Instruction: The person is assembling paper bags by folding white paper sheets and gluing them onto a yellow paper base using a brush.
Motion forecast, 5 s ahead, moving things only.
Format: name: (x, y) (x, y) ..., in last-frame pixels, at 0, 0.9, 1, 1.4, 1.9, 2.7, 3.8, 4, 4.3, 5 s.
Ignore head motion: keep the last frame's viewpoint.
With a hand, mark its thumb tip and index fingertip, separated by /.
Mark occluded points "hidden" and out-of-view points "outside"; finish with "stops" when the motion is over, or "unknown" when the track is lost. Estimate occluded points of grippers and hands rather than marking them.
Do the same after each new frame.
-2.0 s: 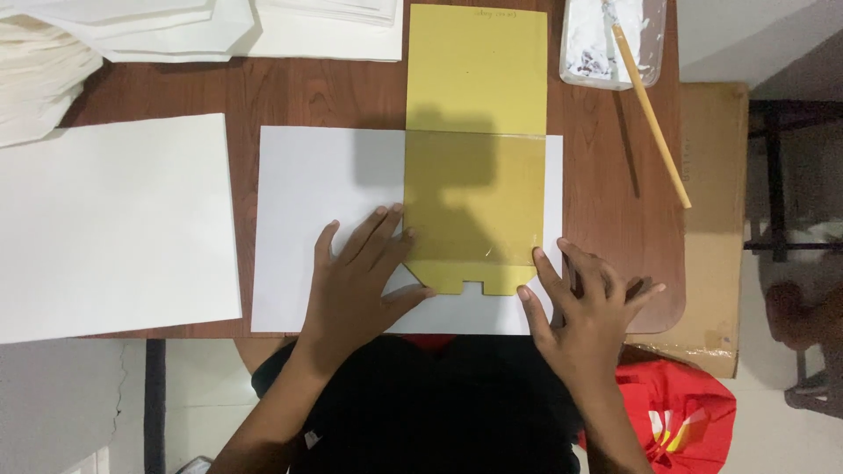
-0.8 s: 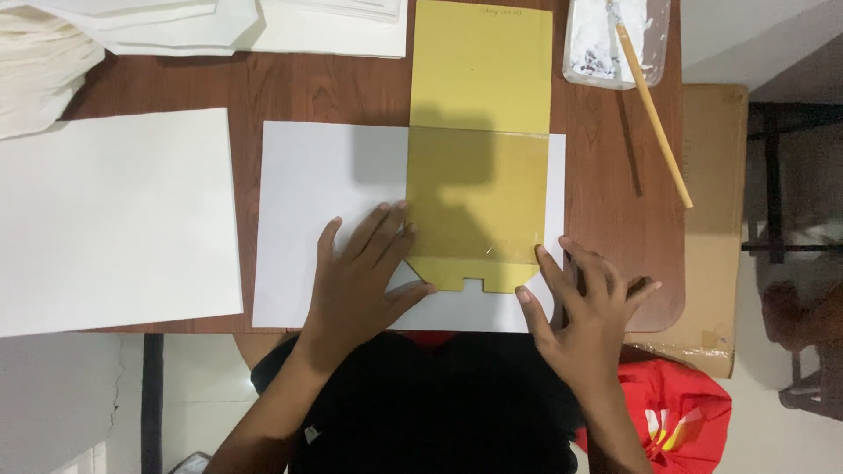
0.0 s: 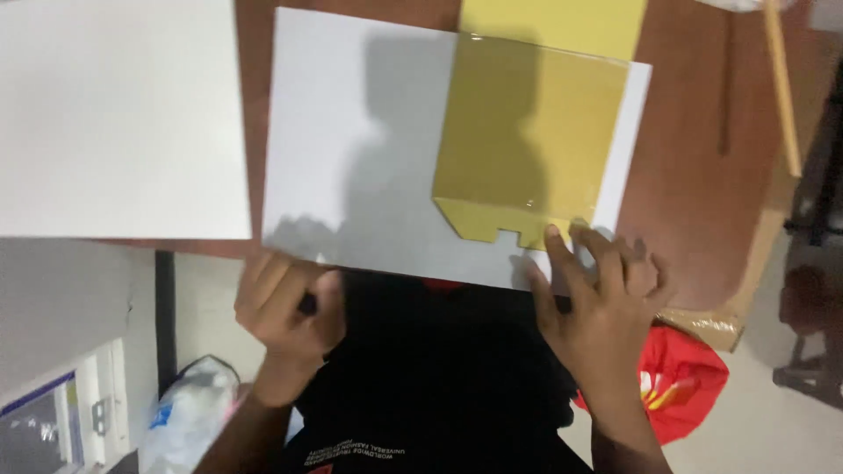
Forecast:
white paper sheet: (445, 155) (451, 170) (492, 169) (528, 176) (534, 173) (531, 173) (523, 178) stops
left hand: (338, 262)/(338, 279) (355, 272)/(342, 284) (447, 281)/(414, 286) (559, 279)/(534, 279) (551, 301)/(528, 281) (480, 198)/(510, 139) (462, 179)/(498, 94) (463, 181)/(497, 96) (462, 184)/(500, 101) (462, 154)/(492, 82)
right hand: (530, 261)/(549, 236) (528, 276)/(548, 234) (534, 274)/(548, 236) (610, 267)/(614, 228) (604, 260)/(606, 231) (586, 243)/(588, 231) (586, 248)/(586, 229) (590, 250)/(588, 229) (592, 252)/(595, 203) (494, 182)/(511, 98)

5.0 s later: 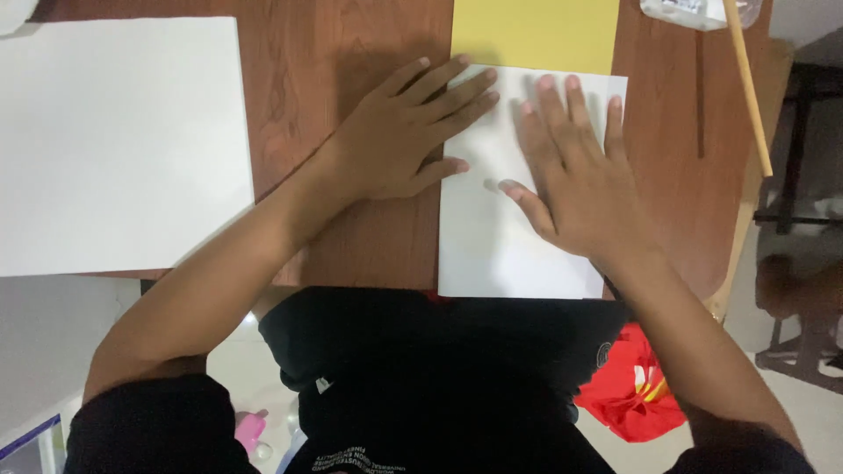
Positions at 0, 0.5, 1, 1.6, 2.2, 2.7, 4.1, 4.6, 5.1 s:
left hand: (471, 165)/(496, 96) (465, 163)/(494, 95) (470, 164)/(494, 94) (468, 163)/(496, 96) (479, 174)/(497, 92) (483, 180)/(513, 105) (537, 165)/(569, 84) (541, 164)/(563, 80) (536, 162)/(561, 83)
right hand: (504, 191)/(515, 111) (479, 313)/(433, 218) (494, 364)/(429, 282) (498, 252)/(491, 164) (548, 182)/(550, 113) (609, 143)/(596, 110) (611, 224)/(621, 206) (598, 203)/(603, 187) (566, 263)/(594, 221)

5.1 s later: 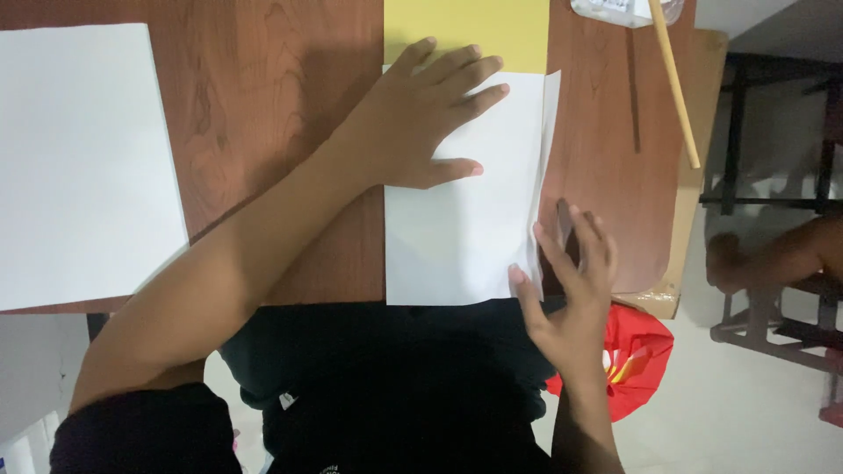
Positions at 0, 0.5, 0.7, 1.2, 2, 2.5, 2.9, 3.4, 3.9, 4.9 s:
left hand: (482, 170)/(499, 91) (489, 162)/(506, 88) (490, 164)/(509, 89) (493, 163)/(512, 87) (494, 165)/(520, 104) (493, 167)/(523, 100) (492, 167)/(528, 95) (507, 167)/(530, 95) (507, 169)/(532, 97) (506, 169)/(529, 103)
right hand: (518, 269)/(540, 227) (540, 279)/(553, 233) (535, 279)/(556, 232) (531, 272)/(547, 212) (581, 190)/(590, 132) (544, 191)/(528, 137) (560, 182)/(520, 151) (553, 225)/(523, 201) (545, 291)/(522, 258) (578, 223)/(556, 190)

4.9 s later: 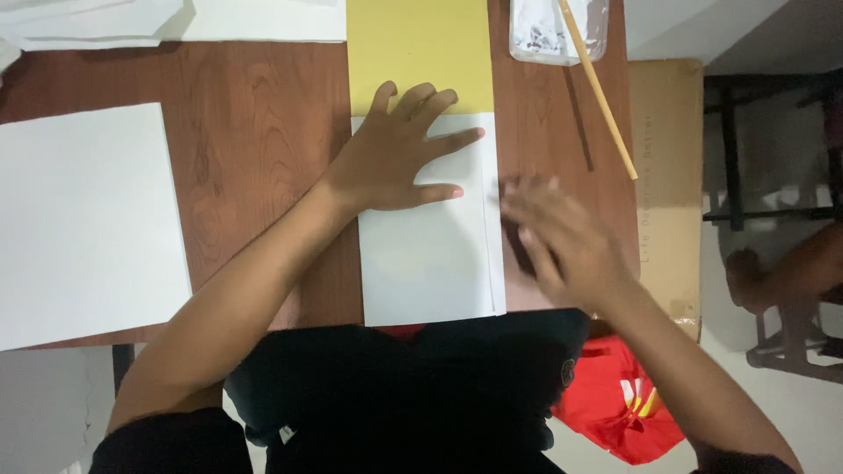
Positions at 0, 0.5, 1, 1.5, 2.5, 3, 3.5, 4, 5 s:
left hand: (462, 192)/(477, 134) (461, 194)/(474, 124) (466, 194)/(479, 121) (460, 194)/(476, 124) (465, 197)/(471, 131) (459, 197)/(465, 123) stops
right hand: (527, 234)/(503, 206) (502, 196)/(482, 162) (494, 324)/(474, 238) (497, 389)/(483, 297) (479, 283)/(489, 242) (467, 288)/(479, 249) (467, 274)/(478, 237) (372, 346)/(345, 289) (494, 195)/(482, 143)

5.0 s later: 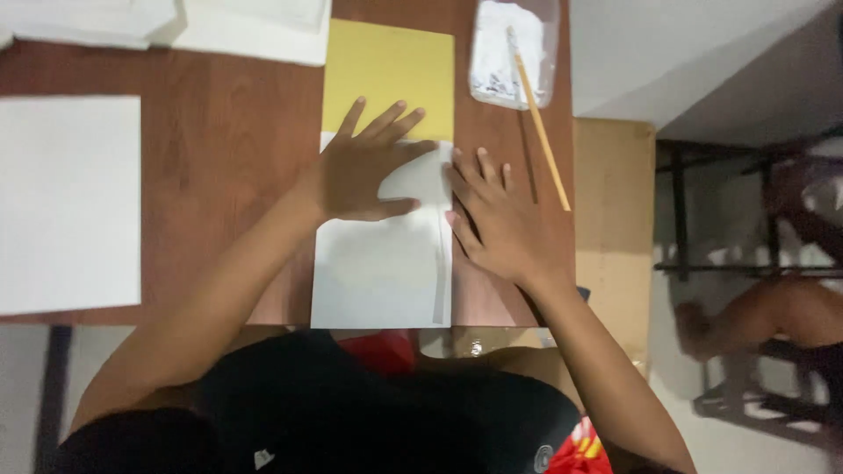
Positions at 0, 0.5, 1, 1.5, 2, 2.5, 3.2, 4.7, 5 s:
wooden-handled glue brush: (536, 116) (536, 116) (536, 116) (536, 116) (536, 116) (536, 116) (536, 116) (639, 100) (580, 209)
left hand: (418, 206)/(429, 148) (416, 194)/(437, 147) (423, 186)/(437, 145) (421, 189)/(436, 146) (420, 189)/(431, 150) (403, 176)/(419, 150) (398, 181)/(415, 155) (401, 189)/(415, 151) (402, 191)/(412, 154)
right hand: (449, 219)/(442, 171) (451, 214)/(428, 186) (418, 306)/(423, 234) (405, 404)/(410, 314) (420, 383)/(413, 336) (444, 290)/(453, 272) (519, 219)/(539, 199) (671, 99)/(636, 92) (626, 244)/(601, 222)

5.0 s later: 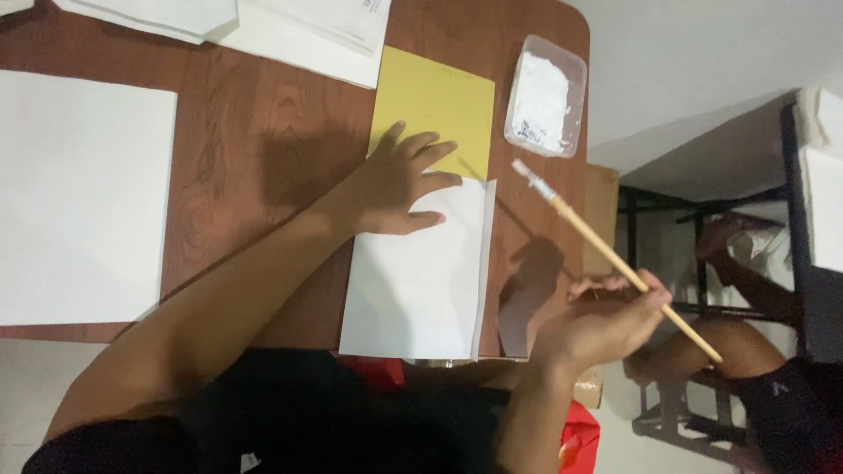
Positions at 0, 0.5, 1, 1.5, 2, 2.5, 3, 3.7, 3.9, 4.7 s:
wooden-handled glue brush: (615, 259) (598, 264) (596, 260) (584, 254) (591, 271) (586, 265) (580, 275) (617, 212) (607, 198) (569, 303)
left hand: (440, 220)/(452, 185) (445, 224)/(453, 185) (443, 224)/(455, 184) (443, 223)/(460, 184) (452, 232)/(464, 184) (451, 257)/(466, 184) (449, 263)/(466, 183) stops
right hand: (668, 298)/(641, 275) (612, 264)/(578, 246) (602, 257)/(569, 238) (590, 250)/(561, 231) (590, 262)/(563, 245) (584, 256)/(559, 246) (573, 265)/(551, 255) (608, 216)/(580, 226) (596, 206)/(575, 212) (556, 293)/(544, 302)

